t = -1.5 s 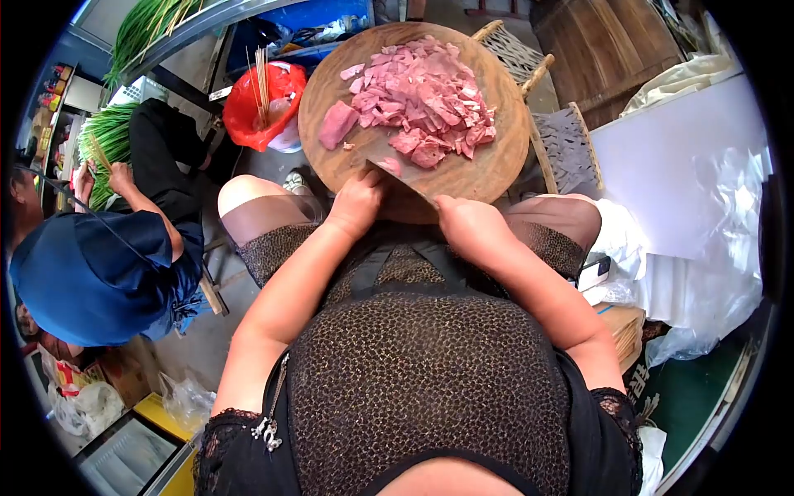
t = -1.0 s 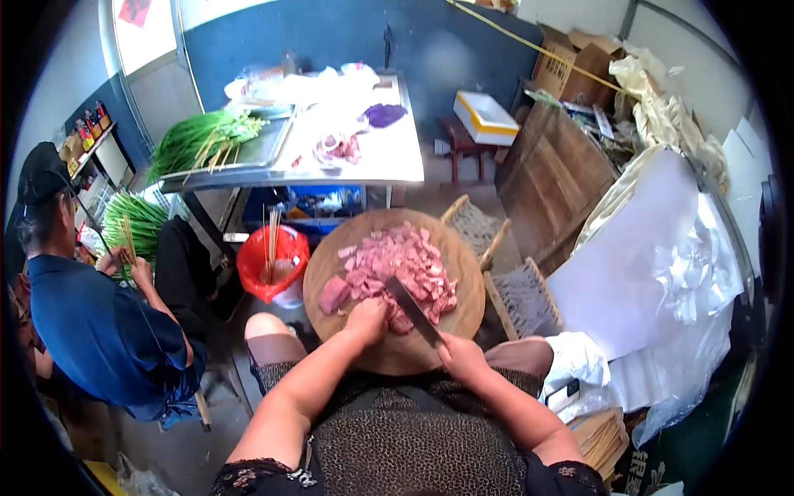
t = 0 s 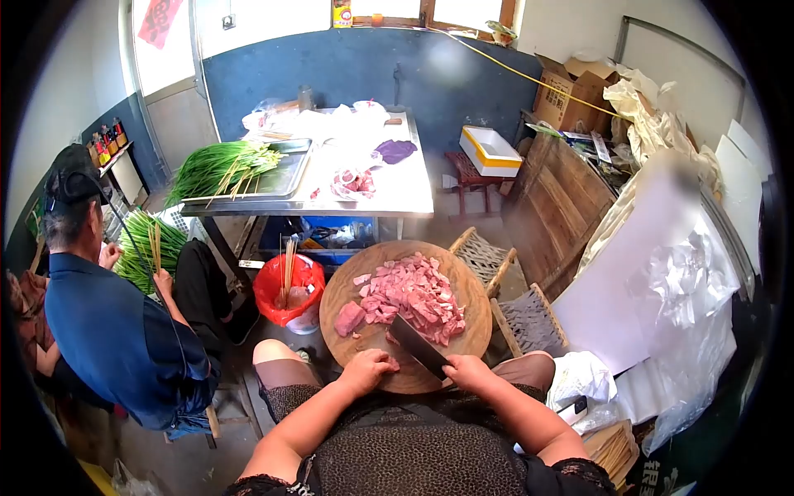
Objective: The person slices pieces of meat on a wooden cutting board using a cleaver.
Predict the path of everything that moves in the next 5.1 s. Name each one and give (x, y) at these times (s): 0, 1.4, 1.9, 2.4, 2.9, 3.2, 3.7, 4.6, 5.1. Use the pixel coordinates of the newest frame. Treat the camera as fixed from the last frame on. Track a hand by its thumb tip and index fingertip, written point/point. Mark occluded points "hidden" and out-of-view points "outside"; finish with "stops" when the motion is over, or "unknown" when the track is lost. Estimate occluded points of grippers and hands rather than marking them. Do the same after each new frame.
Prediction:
dark steel cleaver: (418, 346) (415, 348) (413, 347) (415, 347) (413, 343) (406, 350) (405, 344) (384, 368) (423, 312)
left hand: (383, 374)/(391, 368) (387, 380)/(397, 366) (387, 380)/(399, 367) (388, 380)/(399, 368) (388, 381)/(399, 367) (383, 375)/(394, 365) (380, 368)/(383, 364) (372, 380)/(372, 378) (413, 357)/(408, 347)
right hand: (443, 368)/(444, 367) (440, 371)/(441, 369) (439, 372)/(442, 368) (439, 373)/(443, 371) (440, 366)/(439, 362) (435, 373)/(435, 366) (436, 367)/(434, 360) (414, 381)/(416, 382) (448, 348)/(446, 337)

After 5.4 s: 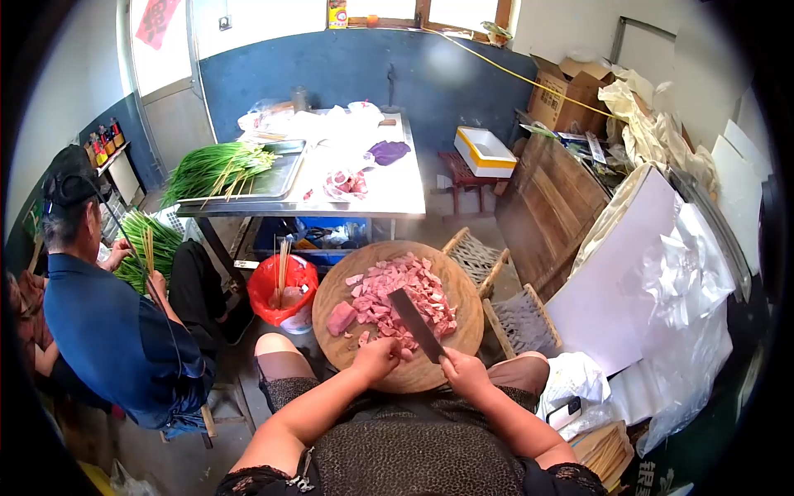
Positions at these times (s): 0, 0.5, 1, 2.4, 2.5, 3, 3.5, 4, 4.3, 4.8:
dark steel cleaver: (416, 324) (400, 332) (386, 361) (428, 337) (428, 339) (430, 340) (396, 370) (419, 338) (402, 350) (398, 337)
small piece of raw meat: (403, 352) (373, 362) (374, 363) hidden hidden hidden hidden hidden hidden hidden
small piece of raw meat: hidden hidden hidden hidden hidden hidden (359, 312) (374, 342) (380, 356) (381, 358)
left hand: (399, 356)/(395, 355) (372, 365)/(367, 363) (368, 372)/(373, 366) (387, 339)/(390, 335) (388, 345)/(391, 333) (387, 332)/(388, 325) (359, 308)/(360, 302) (371, 355)/(373, 335) (371, 362)/(377, 355) (376, 369)/(380, 362)
right hand: (442, 359)/(439, 349) (431, 363)/(428, 353) (420, 383)/(419, 376) (453, 362)/(455, 360) (454, 364)/(453, 359) (453, 364)/(451, 360) (433, 384)/(437, 383) (445, 362)/(445, 360) (436, 374)/(433, 367) (424, 361)/(427, 362)

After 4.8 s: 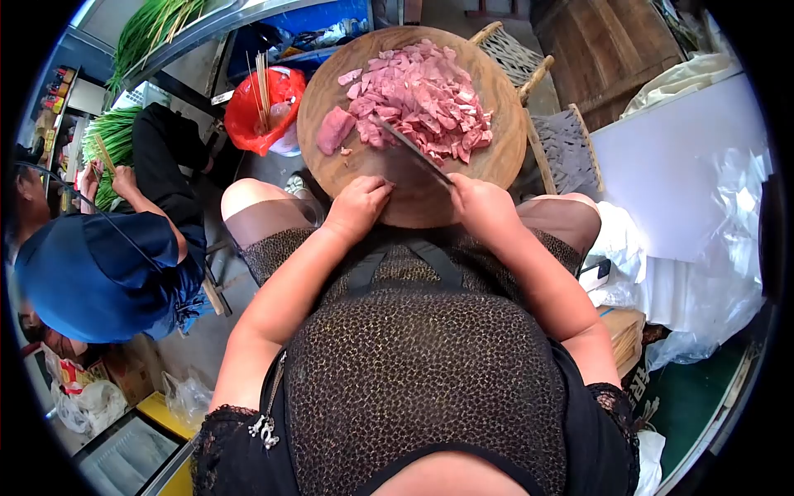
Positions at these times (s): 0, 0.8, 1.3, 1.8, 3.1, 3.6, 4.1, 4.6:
dark steel cleaver: (412, 154) (420, 165) (419, 153) (420, 168) (405, 188) (385, 176) (406, 187) (399, 186)
large chunk of raw meat: (334, 130) (339, 127) (384, 188) (396, 184) (391, 181) stops
left hand: (384, 198)/(389, 189) (342, 137)/(334, 125) (393, 194)/(391, 173) (397, 203)/(405, 183) stops
right hand: (450, 192)/(454, 191) (458, 187)/(463, 188) (452, 192)/(453, 187) (457, 201)/(454, 189) (464, 226)/(460, 212) (444, 208)/(444, 204) (464, 217)/(459, 204) (461, 215)/(457, 206)

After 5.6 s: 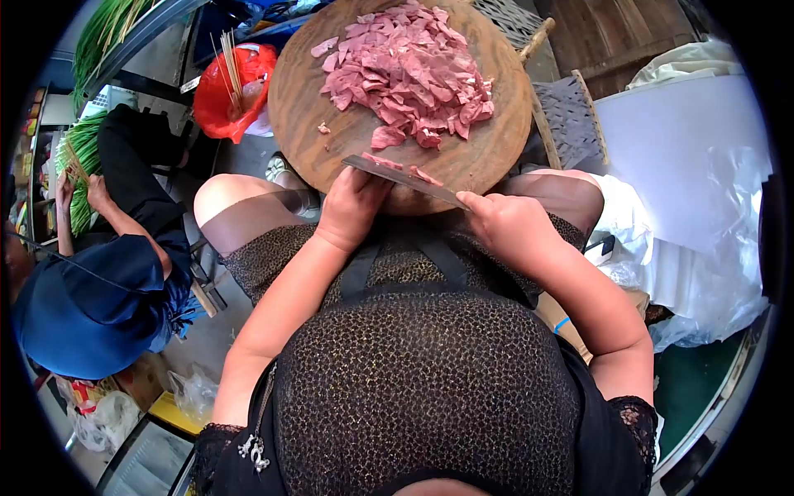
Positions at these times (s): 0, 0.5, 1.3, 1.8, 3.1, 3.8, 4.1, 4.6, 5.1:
dark steel cleaver: (401, 179) (382, 169) (406, 149) (395, 176) (367, 154) (395, 185) (377, 175) (376, 112) (399, 182)
right hand: (472, 215)/(468, 199) (451, 196)/(453, 193) (449, 193)/(449, 198) (464, 212)/(455, 192) (416, 178)/(411, 166) (469, 214)/(463, 199) (449, 200)/(447, 193) (431, 156)/(428, 147) (470, 218)/(465, 205)

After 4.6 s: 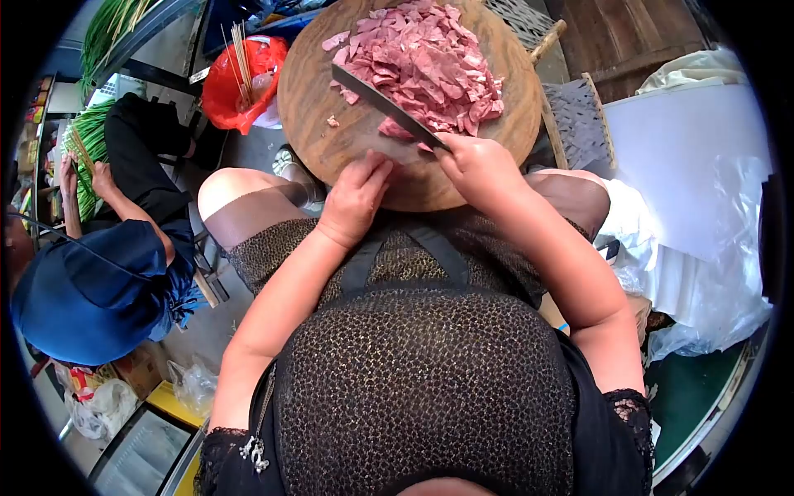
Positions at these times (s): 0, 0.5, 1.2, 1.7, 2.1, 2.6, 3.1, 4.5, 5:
dark steel cleaver: (386, 107) (406, 177) (369, 162) (384, 156) (396, 180) (358, 159) (400, 173) (397, 186) (351, 163)
right hand: (439, 152)/(437, 144) (477, 216)/(472, 202) (440, 190)/(440, 188) (441, 188)/(437, 176) (465, 210)/(461, 196) (422, 186)/(420, 178) (458, 207)/(451, 190) (466, 215)/(459, 201) (418, 186)/(421, 188)

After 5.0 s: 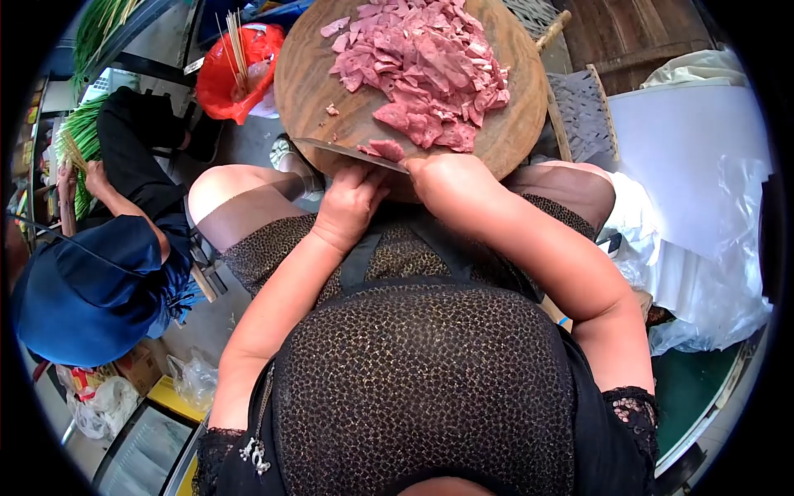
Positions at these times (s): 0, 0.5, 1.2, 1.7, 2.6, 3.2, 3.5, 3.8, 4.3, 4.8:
dark steel cleaver: (352, 154) (401, 161) (355, 149) (405, 171) (374, 154) (343, 128) (380, 161) (379, 165) (366, 143) (369, 162)
large chunk of raw meat: (372, 161) (376, 156) (370, 155) (374, 160) (372, 162) (368, 166) (372, 165) (369, 169) (372, 175) (367, 177)
left hand: (382, 185)/(387, 166) (379, 177)/(386, 159) (376, 179)/(383, 160) (376, 178)/(384, 163) (372, 181)/(383, 167) (370, 183)/(379, 169) (372, 183)/(380, 170) (371, 182)/(379, 169) (367, 186)/(375, 175) (365, 188)/(374, 176)
right hand: (422, 178)/(425, 180) (467, 193)/(462, 180) (423, 176)/(426, 176) (465, 199)/(462, 190) (438, 184)/(433, 175) (404, 166)/(406, 161) (447, 193)/(443, 184) (443, 198)/(443, 189) (426, 185)/(433, 180) (425, 199)/(436, 198)

